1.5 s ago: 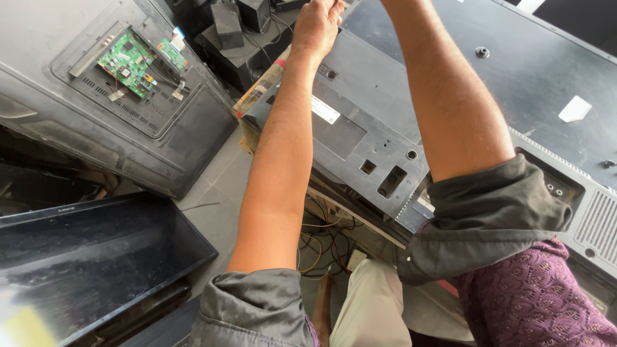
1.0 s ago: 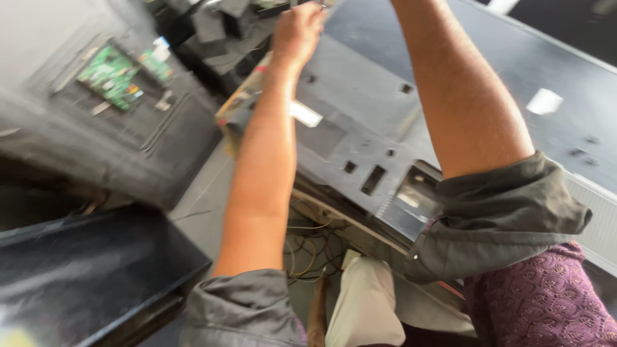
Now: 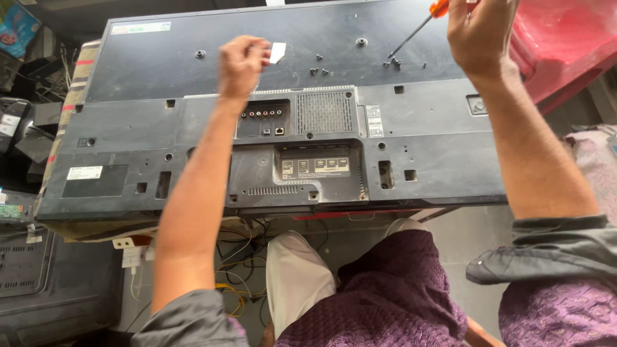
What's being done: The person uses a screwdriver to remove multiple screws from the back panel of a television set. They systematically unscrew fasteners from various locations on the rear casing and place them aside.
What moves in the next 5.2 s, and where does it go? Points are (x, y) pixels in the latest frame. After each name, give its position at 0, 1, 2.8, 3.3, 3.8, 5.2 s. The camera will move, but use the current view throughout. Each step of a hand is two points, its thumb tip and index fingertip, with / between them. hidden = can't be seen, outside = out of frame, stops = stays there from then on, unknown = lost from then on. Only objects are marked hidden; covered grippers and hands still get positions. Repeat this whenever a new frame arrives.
orange-handled screwdriver: (426, 21) (349, 21) (354, 9) (397, 14) (442, 18) hidden
bunch of small black screws: (318, 68) (318, 68) (295, 68) (317, 56) (316, 62) (360, 65)
left hand: (263, 37)/(270, 41) (281, 38)/(293, 42) (292, 44)/(302, 43) (319, 34)/(333, 37) (318, 50)/(329, 42) (366, 41)/(377, 45)
right hand: outside/(462, 0) outside outside unknown

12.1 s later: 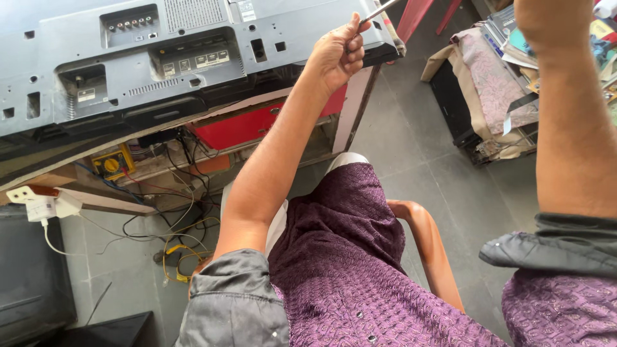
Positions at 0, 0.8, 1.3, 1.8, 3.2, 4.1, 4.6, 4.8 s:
orange-handled screwdriver: (383, 8) outside outside outside hidden hidden hidden outside
left hand: (354, 14)/(368, 28) (384, 10)/(381, 8) (389, 13)/(385, 7) (387, 14)/(384, 10) stops
right hand: (518, 1)/outside (362, 206)/(356, 202) (360, 202)/(354, 204) (363, 204)/(355, 199) unknown

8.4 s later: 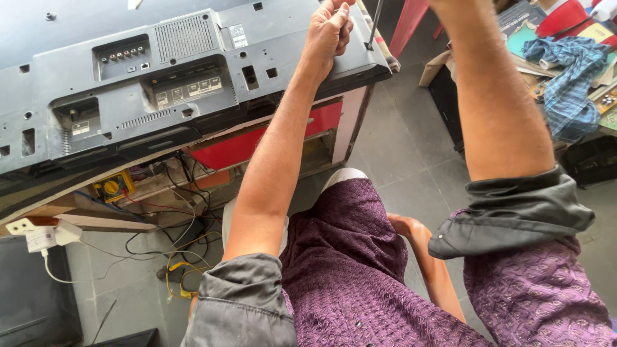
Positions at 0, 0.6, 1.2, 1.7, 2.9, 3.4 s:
orange-handled screwdriver: (377, 16) (375, 14) outside outside outside outside
bunch of small black screws: (324, 28) (325, 29) (259, 41) (248, 49) hidden hidden
left hand: outside outside (254, 0)/(271, 10) (240, 1)/(262, 11) (257, 18)/(269, 31) (286, 51)/(285, 46)

